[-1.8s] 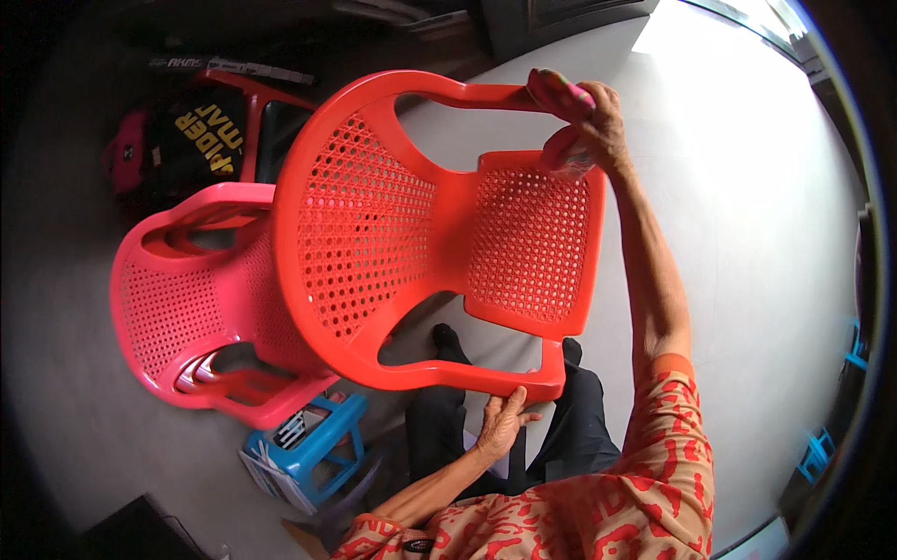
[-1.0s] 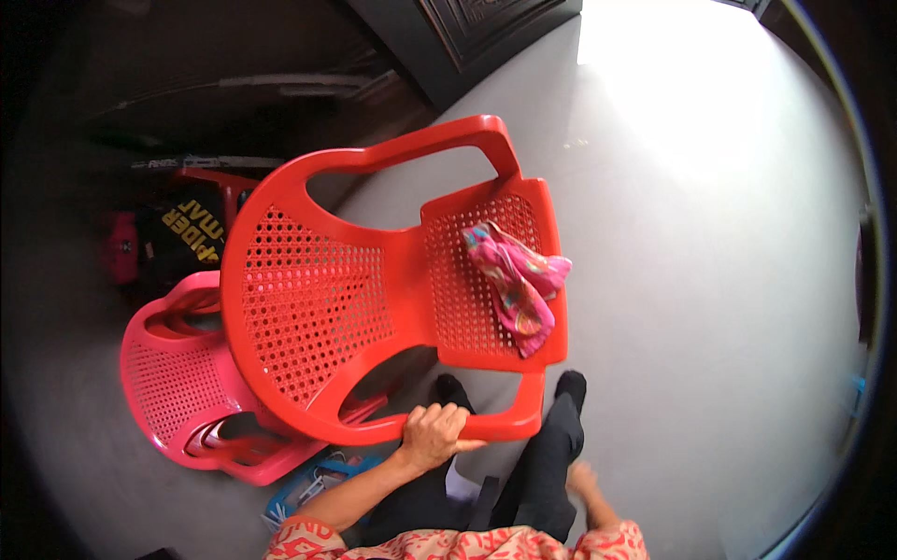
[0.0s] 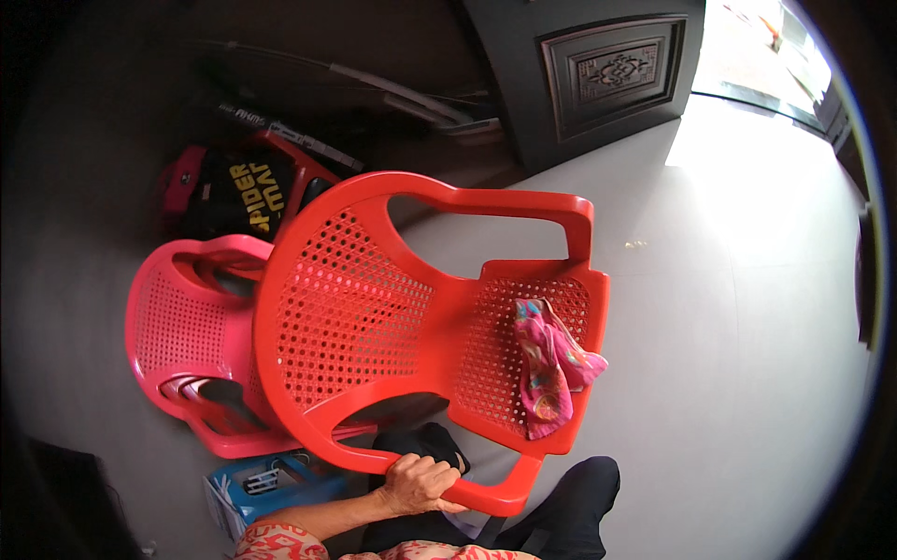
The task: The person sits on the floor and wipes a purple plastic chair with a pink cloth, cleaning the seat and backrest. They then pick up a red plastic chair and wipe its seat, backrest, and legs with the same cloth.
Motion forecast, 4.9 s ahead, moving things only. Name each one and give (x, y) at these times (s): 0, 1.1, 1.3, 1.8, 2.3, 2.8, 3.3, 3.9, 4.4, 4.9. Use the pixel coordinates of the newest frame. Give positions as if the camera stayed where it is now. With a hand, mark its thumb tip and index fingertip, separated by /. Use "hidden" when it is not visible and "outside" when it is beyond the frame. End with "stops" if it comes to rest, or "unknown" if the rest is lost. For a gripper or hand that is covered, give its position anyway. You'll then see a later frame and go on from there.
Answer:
pink patterned cloth: (552, 364) (532, 403) (538, 400) (576, 319) (553, 388) (543, 378) (543, 347) (517, 360) (499, 316) (474, 389)
right hand: (557, 517)/(559, 514) (525, 411)/(528, 386) (534, 401)/(538, 387) (571, 318)/(582, 283) (557, 384)/(560, 363) (539, 372)/(545, 346) (538, 348)/(542, 322) (517, 358)/(518, 337) (490, 315)/(486, 291) (462, 396)/(450, 376)

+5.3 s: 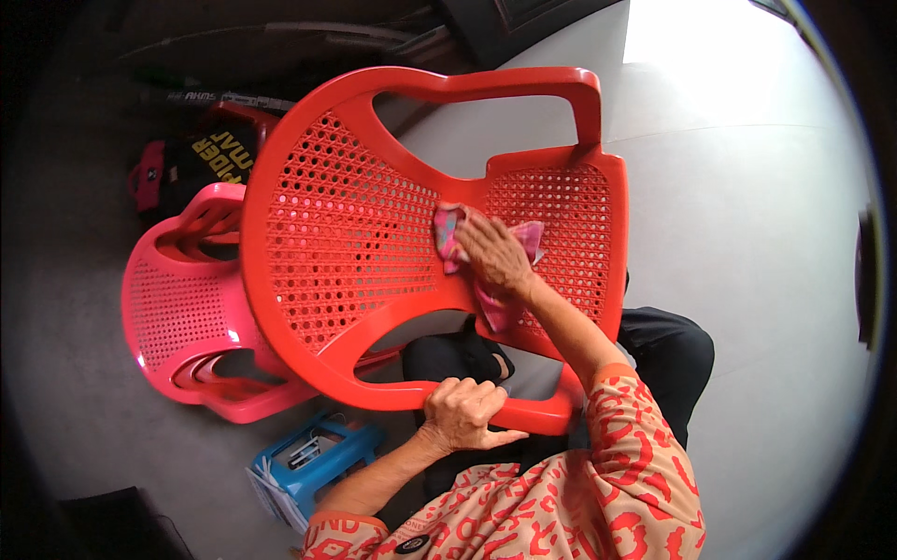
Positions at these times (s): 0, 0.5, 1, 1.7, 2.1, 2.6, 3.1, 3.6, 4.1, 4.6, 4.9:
red plastic armchair: (443, 244) (438, 248) (450, 245) (460, 245) (458, 251) (458, 251) (447, 242) (445, 244) (447, 257) stops
pink patterned cloth: (484, 256) (477, 270) (538, 319) (595, 227) (585, 305) (580, 310) (584, 214) (491, 239) (552, 325) (554, 373) (538, 396)
left hand: (524, 431)/(489, 405) (525, 431)/(491, 404) (521, 423)/(485, 399) (518, 428)/(480, 401) (513, 418)/(483, 394) (516, 417)/(483, 398) (519, 430)/(482, 408) (523, 430)/(488, 406) (521, 420)/(487, 396) (523, 418)/(494, 371) (519, 413)/(488, 381)
right hand: (469, 253)/(459, 231) (463, 277)/(447, 254) (526, 335)/(521, 314) (611, 202)/(622, 185) (609, 280)/(615, 274) (590, 291)/(619, 277) (567, 200)/(576, 176) (474, 245)/(466, 222) (546, 349)/(534, 331) (555, 380)/(535, 362) (543, 414)/(545, 387)

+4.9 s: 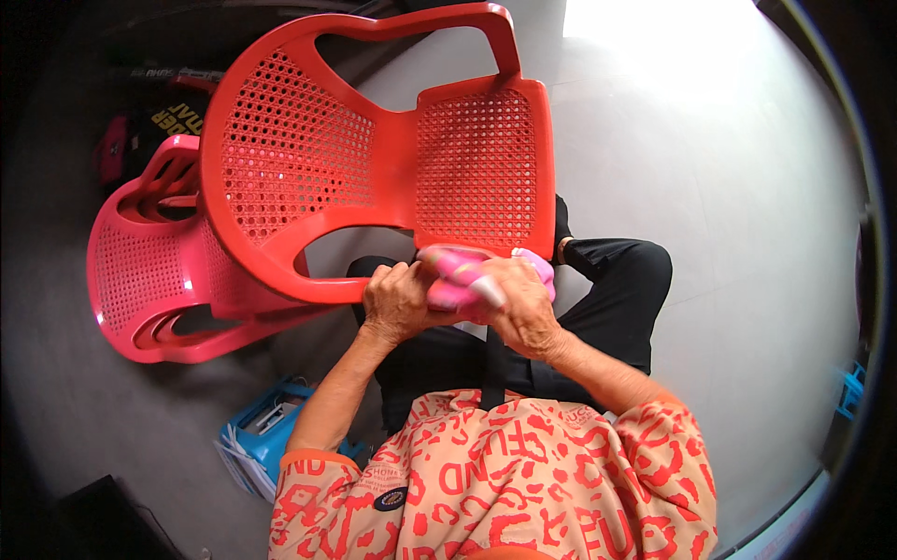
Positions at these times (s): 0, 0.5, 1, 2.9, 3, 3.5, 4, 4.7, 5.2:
red plastic armchair: (384, 165) (392, 166) (372, 173) (366, 158) (354, 157) (354, 144) (347, 143) (349, 138) (358, 143)
pink patterned cloth: (476, 280) (532, 259) (491, 294) (274, 185) (275, 215) (251, 201) (276, 144) (266, 111) (281, 146)
left hand: (464, 311)/(429, 279) (470, 312)/(427, 283) (470, 307)/(434, 262) (259, 266)/(276, 238) (249, 263)/(262, 230) (213, 238)/(235, 211) (231, 214)/(228, 194) (238, 224)/(229, 206) (234, 221)/(231, 203)
right hand: (484, 299)/(482, 270) (540, 252)/(532, 244) (478, 291)/(473, 259) (257, 179)/(242, 152) (260, 218)/(238, 193) (236, 214)/(218, 188) (260, 144)/(254, 111) (254, 108)/(244, 78) (266, 152)/(259, 117)

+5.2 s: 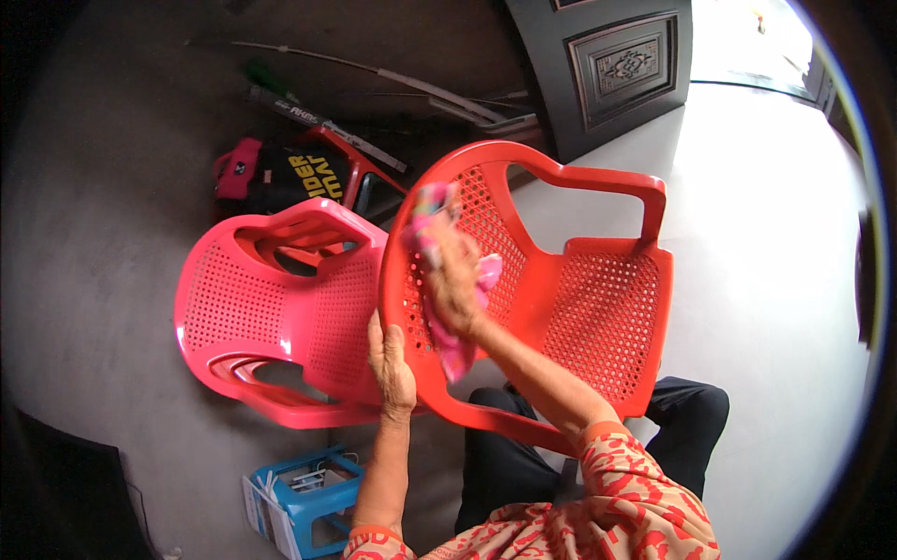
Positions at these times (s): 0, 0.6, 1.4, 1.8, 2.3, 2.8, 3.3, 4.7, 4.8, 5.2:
pink patterned cloth: (447, 266) (466, 269) (439, 310) (413, 253) (523, 176) (506, 178) (462, 319) (454, 280) (417, 299) (419, 216)
left hand: (389, 326)/(383, 302) (383, 331)/(376, 306) (379, 327)/(374, 306) (386, 331)/(378, 310) (390, 338)/(382, 310) (391, 333)/(383, 306) (389, 329)/(384, 306) (397, 324)/(389, 299) (402, 336)/(390, 311) (405, 335)/(390, 311)
right hand: (430, 265)/(433, 229) (450, 256)/(463, 224) (418, 310)/(425, 267) (388, 259)/(382, 229) (508, 156)/(517, 131) (485, 202)/(495, 162) (453, 323)/(454, 299) (431, 298)/(442, 257) (403, 332)/(395, 294) (404, 238)/(391, 213)

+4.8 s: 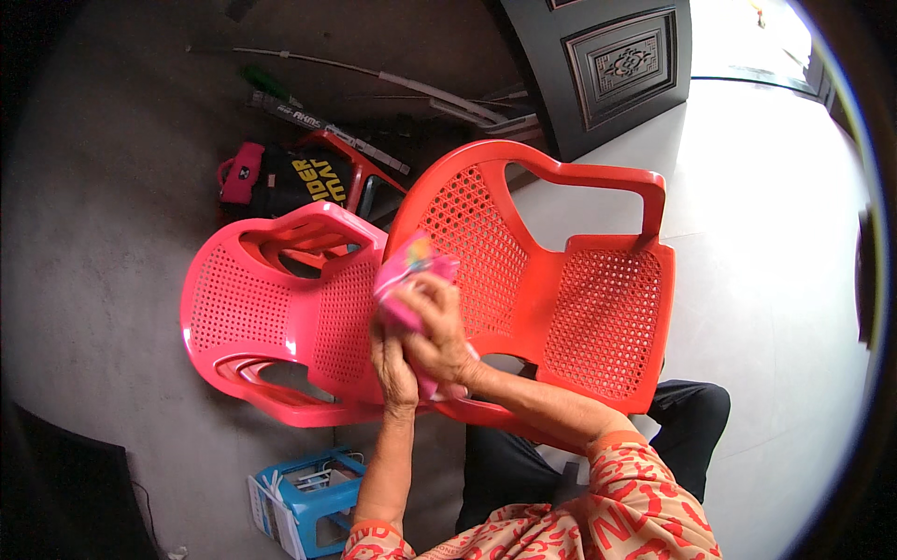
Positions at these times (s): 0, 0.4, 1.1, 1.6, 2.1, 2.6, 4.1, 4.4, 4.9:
pink patterned cloth: (418, 297) (419, 216) (403, 313) (478, 226) (522, 290) (535, 318) (556, 288) (521, 328) (461, 330)
left hand: (404, 333)/(392, 310) (406, 333)/(393, 310) (354, 347)/(382, 324) (401, 336)/(386, 314) (396, 334)/(380, 311) (395, 335)/(378, 310) (420, 364)/(407, 354) (423, 362)/(410, 352) (390, 369)/(398, 345)
right hand: (404, 329)/(396, 292) (405, 237)/(391, 213) (407, 352)/(384, 327) (467, 241)/(462, 215) (509, 293)/(528, 263) (527, 324)/(527, 300) (542, 306)/(544, 278) (510, 326)/(519, 305) (452, 349)/(449, 311)

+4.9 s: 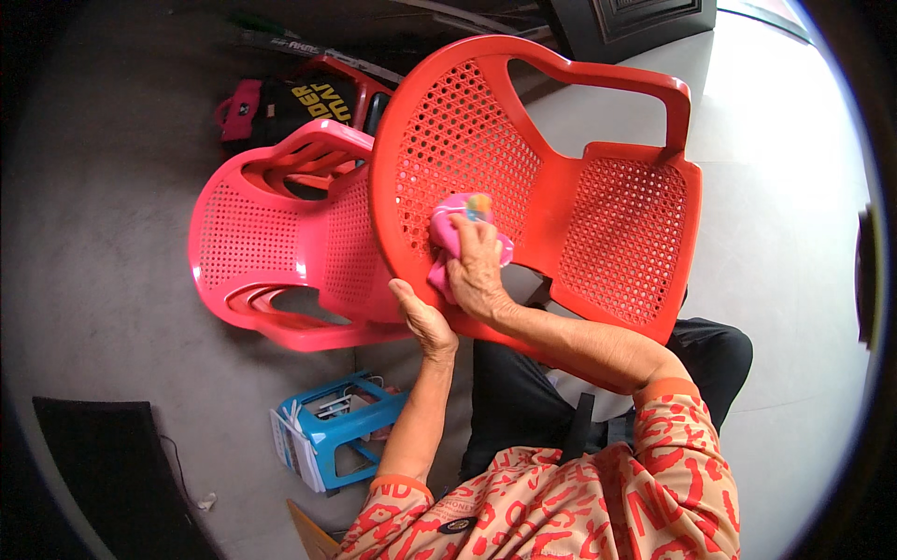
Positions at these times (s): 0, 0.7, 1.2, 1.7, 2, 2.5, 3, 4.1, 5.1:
red plastic armchair: (535, 204) (532, 197) (536, 191) (540, 193) (541, 194) (544, 187) (539, 190) (539, 204) (542, 197)
pink patterned cloth: (465, 238) (417, 273) (390, 143) (501, 50) (590, 74) (566, 74) (425, 116) (448, 251) (539, 243)
left hand: (388, 281)/(401, 257) (398, 293)/(428, 253) (443, 288)/(442, 273) (446, 294)/(444, 285) (438, 295)/(440, 286) (439, 285)/(441, 274) (431, 278)/(437, 260) (393, 281)/(437, 245) (561, 338)/(548, 341)
right hand: (456, 259)/(452, 217) (437, 325)/(397, 304) (395, 182)/(365, 157) (488, 78)/(480, 34) (573, 79)/(573, 58) (555, 70)/(549, 39) (435, 164)/(397, 125) (464, 296)/(424, 257) (532, 278)/(528, 236)

